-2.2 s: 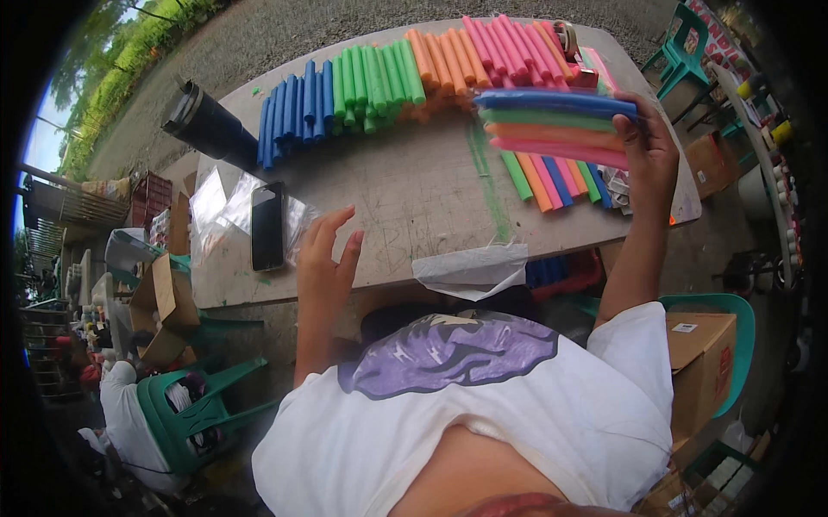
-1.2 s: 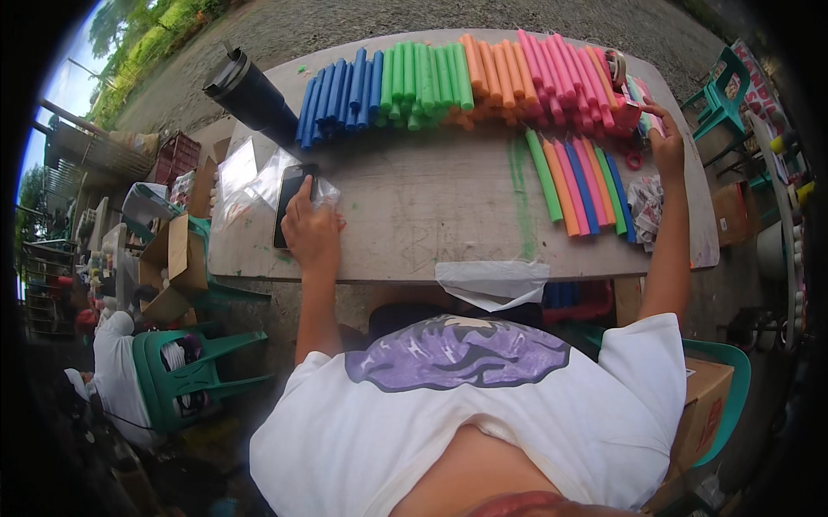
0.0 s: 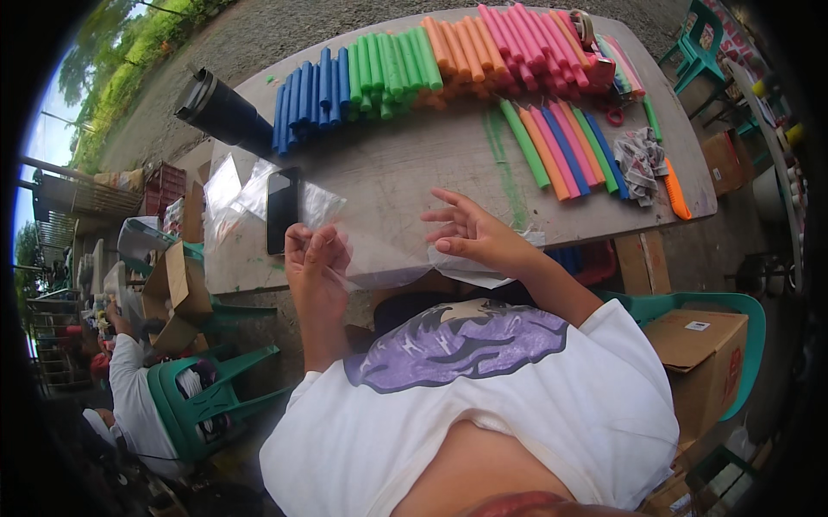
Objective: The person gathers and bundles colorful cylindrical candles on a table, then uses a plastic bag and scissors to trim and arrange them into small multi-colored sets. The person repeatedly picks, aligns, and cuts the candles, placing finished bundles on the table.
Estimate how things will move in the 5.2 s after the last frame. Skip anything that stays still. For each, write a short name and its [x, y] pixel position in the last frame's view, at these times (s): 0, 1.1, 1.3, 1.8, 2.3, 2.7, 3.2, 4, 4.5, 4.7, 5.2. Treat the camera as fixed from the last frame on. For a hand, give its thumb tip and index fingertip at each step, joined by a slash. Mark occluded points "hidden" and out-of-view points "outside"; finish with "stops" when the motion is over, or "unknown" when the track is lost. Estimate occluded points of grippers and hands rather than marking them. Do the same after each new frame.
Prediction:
clear plastic bag: [375, 258] [428, 271] [439, 310] [417, 276] [424, 281] [419, 283] [428, 280] [430, 281] [425, 271] [429, 268] hidden
pink candle: [556, 153] [556, 153] [556, 153] [556, 153] [539, 145] [555, 145] [430, 270] [426, 261] [425, 248] [432, 243] [430, 250]
orange candle: [545, 154] [545, 154] [545, 154] [545, 154] [545, 154] [545, 154] [545, 154] [447, 262] [427, 266] [431, 261] hidden
blue candle: [567, 151] [567, 151] [567, 151] [567, 151] [567, 151] [567, 151] [567, 151] [567, 151] [561, 140] [560, 159] [469, 248]
left hand: [315, 240]/[304, 234] [417, 283]/[406, 269] [436, 316]/[423, 297] [420, 293]/[400, 292] [425, 283]/[411, 275] [426, 285]/[414, 275] [435, 298]/[425, 289] [437, 299]/[437, 293] [431, 296]/[423, 289] [432, 291]/[427, 284] [435, 301]/[422, 292]
right hand: [435, 246]/[430, 200] [449, 276]/[450, 267] [465, 312]/[466, 309] [534, 188]/[544, 159] [544, 210]/[546, 176] [585, 162]/[596, 143] [458, 268]/[434, 230] [466, 250]/[463, 236] [561, 192]/[573, 166] [563, 189]/[572, 165] [536, 200]/[531, 209]

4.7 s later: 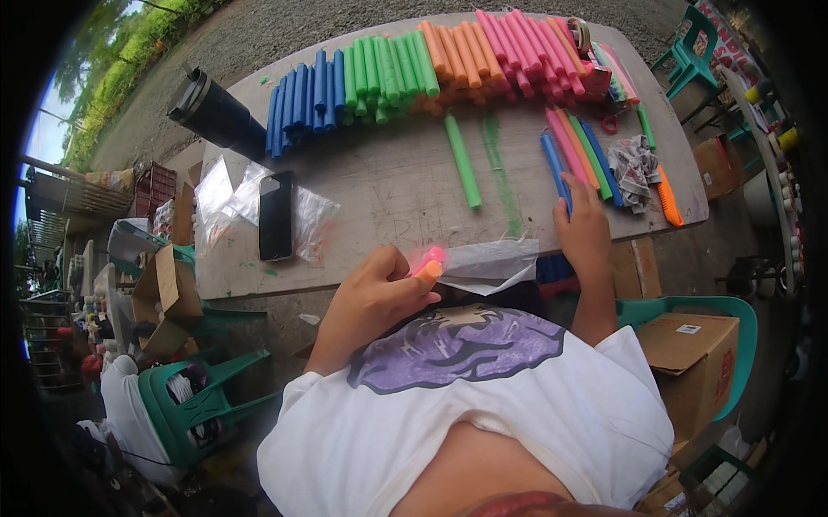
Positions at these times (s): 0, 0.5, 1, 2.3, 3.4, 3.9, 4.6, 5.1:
pink candle: [435, 256] [431, 261] hidden [418, 284] [408, 302] [413, 306] [423, 296] [424, 270]
blue candle: [556, 168] [469, 259] [437, 271] [409, 302] [404, 316] [413, 322] [420, 309] [386, 263]
green candle: [463, 162] [463, 162] [463, 162] [463, 162] [463, 162] [463, 162] [463, 162] [435, 200]
red-handled scissors: [608, 123] [608, 123] [608, 123] [603, 127] [508, 205] [493, 208] [487, 200] [473, 244]
left hand: [428, 299]/[423, 293] [430, 310]/[417, 300] [435, 295]/[424, 277] [411, 303]/[395, 295] [407, 318]/[401, 303] [411, 323]/[410, 302] [417, 316]/[407, 304] [413, 271]/[394, 218]
right hand: [558, 197]/[567, 174] [534, 211]/[529, 219] [456, 278]/[451, 247] [605, 123]/[618, 123] [520, 225]/[507, 191] [507, 217]/[489, 195] [513, 204]/[500, 192] [494, 256]/[467, 229]

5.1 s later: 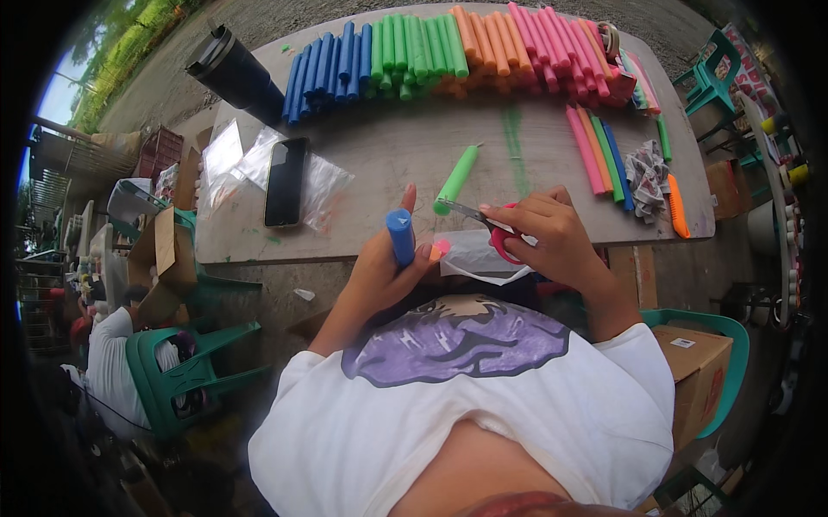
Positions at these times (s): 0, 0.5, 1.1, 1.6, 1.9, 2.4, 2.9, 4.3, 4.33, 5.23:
clear plastic bag: hidden hidden hidden hidden hidden hidden hidden [435, 253] [437, 253] [459, 221]
pink candle: [442, 246] [455, 253] [457, 245] [459, 239] [456, 242] [451, 246] hidden [462, 237] [466, 236] [515, 210]
orange candle: [433, 255] [448, 260] hidden hidden hidden hidden hidden [453, 237] [456, 238] [502, 194]
blue candle: [401, 237] [418, 245] [436, 238] [438, 231] [436, 229] [402, 228] [430, 237] [387, 181] [389, 183] [451, 202]
green candle: [457, 178] [452, 204] [450, 190] [450, 183] [450, 182] [436, 198] [446, 184] [458, 203] [460, 205] [481, 190]
red-handled scissors: [492, 226] [482, 253] [496, 245] [495, 239] [490, 242] [560, 182] stops
left hand: [424, 250]/[411, 193] [447, 254]/[448, 220] [451, 249]/[458, 212] [458, 240]/[463, 200] [453, 233]/[443, 223] [440, 232]/[442, 201] [452, 248]/[446, 218] [459, 218]/[455, 160] [459, 219]/[458, 161] [476, 221]/[472, 164]
right hand: [507, 243]/[485, 211] [494, 269]/[478, 238] [511, 263]/[491, 230] [505, 256]/[492, 222] [501, 258]/[489, 223] [574, 195]/[569, 170] [448, 251]/[438, 210] [435, 271]/[487, 171] [433, 271]/[475, 174] [480, 210]/[497, 152]

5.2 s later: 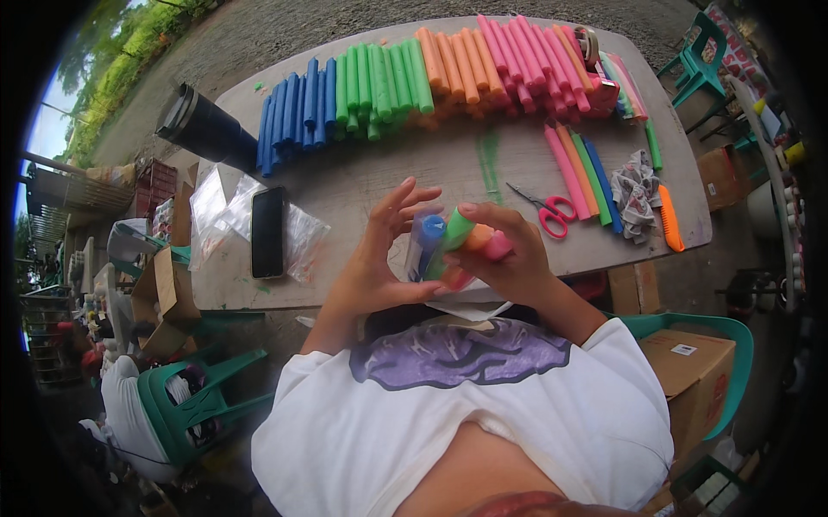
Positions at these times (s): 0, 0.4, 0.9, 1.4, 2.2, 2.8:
clear plastic bag: [437, 262] [455, 273] [606, 102] [617, 69] [618, 75] [623, 79]
pink candle: [492, 249] [475, 272] [602, 124] [628, 66] [630, 73] [634, 78]
orange candle: [474, 240] [464, 268] [604, 108] hidden hidden [626, 78]
blue candle: [428, 242] [439, 254] [611, 77] [605, 64] [607, 72] [610, 77]
green candle: [454, 233] [459, 251] [604, 91] [613, 65] [614, 73] [618, 78]
left hand: [444, 276]/[437, 215] [433, 282]/[438, 252] [374, 237]/[372, 211] [391, 245]/[387, 220] stops
right hand: [449, 262]/[457, 208] [467, 261]/[465, 224] [659, 108]/[663, 91] [634, 109]/[622, 91] [633, 102]/[641, 76] [670, 144]/[668, 141]

